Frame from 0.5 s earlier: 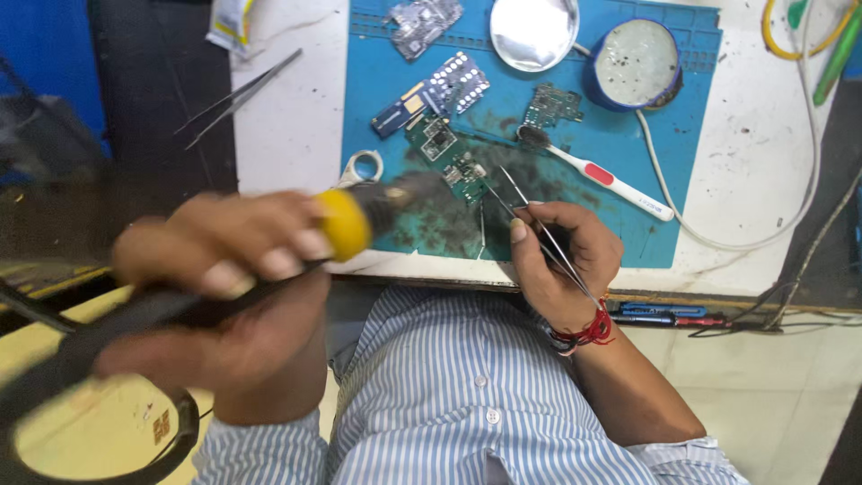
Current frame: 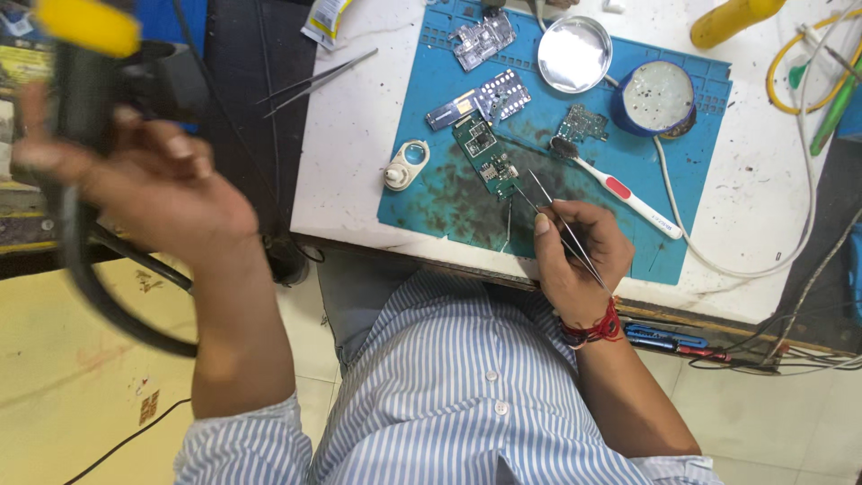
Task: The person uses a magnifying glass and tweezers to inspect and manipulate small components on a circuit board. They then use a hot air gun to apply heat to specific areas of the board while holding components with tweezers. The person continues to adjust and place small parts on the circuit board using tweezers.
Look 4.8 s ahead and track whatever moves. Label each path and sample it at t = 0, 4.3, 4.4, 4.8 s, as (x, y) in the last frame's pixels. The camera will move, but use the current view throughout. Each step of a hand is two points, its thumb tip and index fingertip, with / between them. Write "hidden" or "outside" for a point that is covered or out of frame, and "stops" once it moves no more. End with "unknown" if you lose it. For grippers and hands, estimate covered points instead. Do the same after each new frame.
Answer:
black and yellow hot air gun: (89, 61) (142, 98) stops
silver metal tweezers: (563, 232) (579, 225) (582, 222) (648, 433)
left hand: (34, 183)/(56, 99) outside unknown
right hand: (544, 220)/(557, 206) (534, 231)/(572, 198) (541, 231)/(573, 201) (830, 470)/outside

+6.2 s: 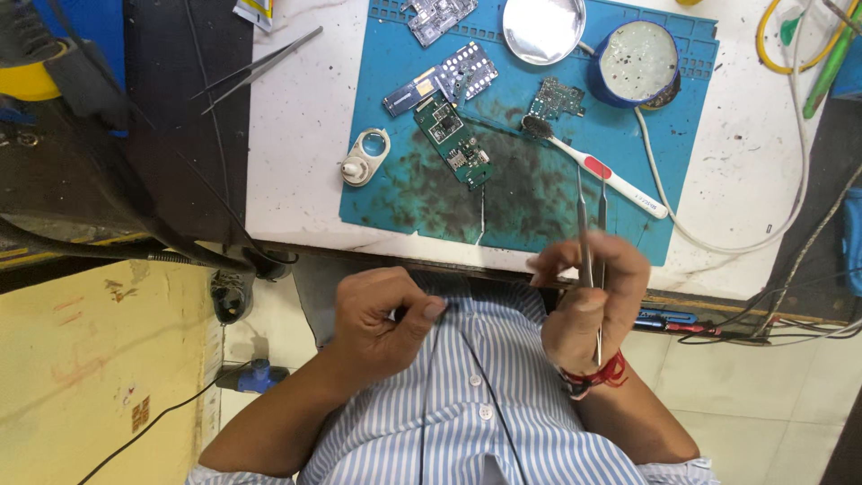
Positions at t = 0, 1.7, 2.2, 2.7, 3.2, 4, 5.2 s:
silver metal tweezers: (593, 263) (505, 237) (512, 229) (513, 234) (532, 233) (545, 236) (544, 241)
right hand: (586, 297)/(588, 237) (484, 231)/(495, 206) (492, 224)/(512, 193) (496, 231)/(517, 198) (513, 228)/(528, 199) (523, 222)/(532, 209) (522, 227)/(531, 215)

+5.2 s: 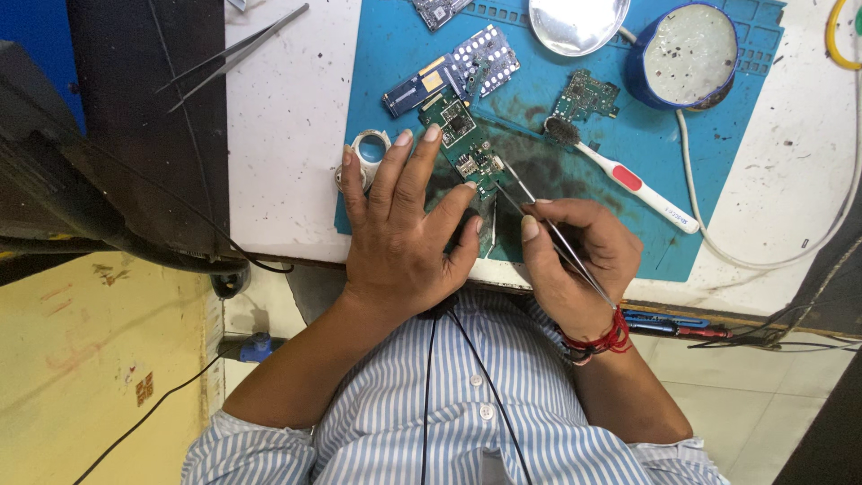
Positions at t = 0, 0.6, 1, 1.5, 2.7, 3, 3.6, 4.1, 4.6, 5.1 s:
silver metal tweezers: (555, 238) (561, 243) (560, 242) (560, 243) (559, 239) (558, 239) (593, 229) (721, 145) (722, 154) (723, 153)
left hand: (475, 220)/(466, 191) (473, 224)/(465, 195) (473, 224)/(465, 195) (475, 224)/(463, 197) (474, 221)/(463, 194) (473, 219)/(462, 192) (471, 219)/(458, 213) (471, 212)/(453, 185) stops
right hand: (532, 222)/(543, 210) (540, 225)/(552, 214) (539, 224)/(554, 213) (539, 225)/(553, 214) (537, 223)/(551, 211) (537, 222)/(551, 210) (577, 224)/(584, 213) (705, 124)/(721, 107) (707, 134)/(715, 128) (708, 136)/(722, 123)

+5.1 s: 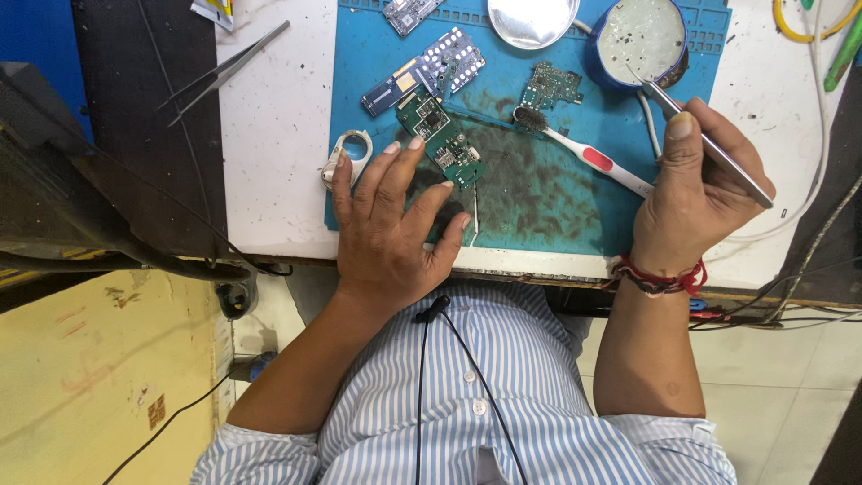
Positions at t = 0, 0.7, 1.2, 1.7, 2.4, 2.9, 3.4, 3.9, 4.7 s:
silver metal tweezers: (700, 137) (697, 136) (648, 187) (554, 218) stops
right hand: (683, 122)/(696, 109) (681, 119)/(695, 103) (628, 178)/(643, 161) (529, 209)/(538, 192) stops

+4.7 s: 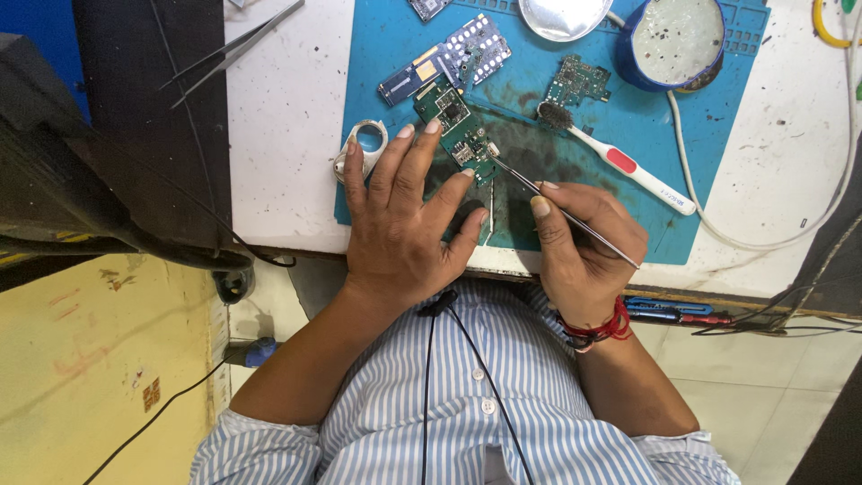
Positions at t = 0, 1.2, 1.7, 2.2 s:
silver metal tweezers: (566, 213) (519, 231) (509, 233) (512, 230)
left hand: (482, 213)/(462, 179) (460, 175)/(453, 139) unknown
right hand: (540, 201)/(547, 187) (513, 230)/(513, 212) (501, 236)/(501, 213) (502, 230)/(504, 212)

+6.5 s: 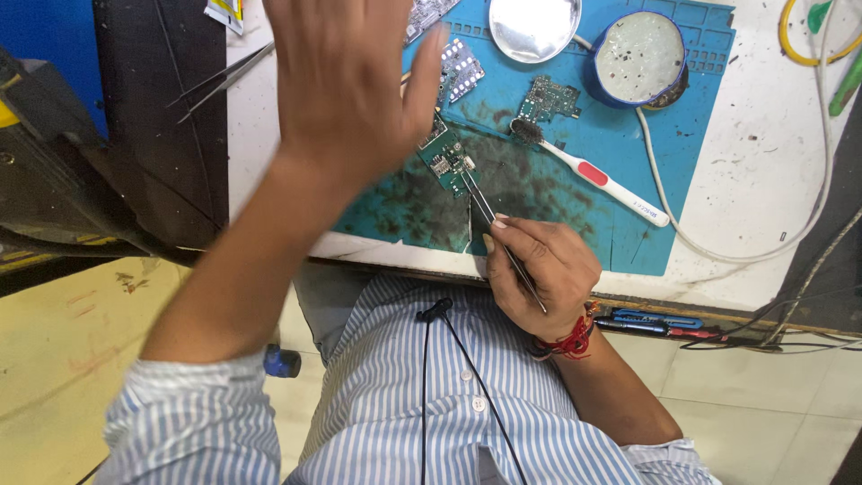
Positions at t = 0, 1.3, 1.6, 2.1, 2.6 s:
left hand: (420, 81)/(408, 43) (454, 209)/(451, 185) stops

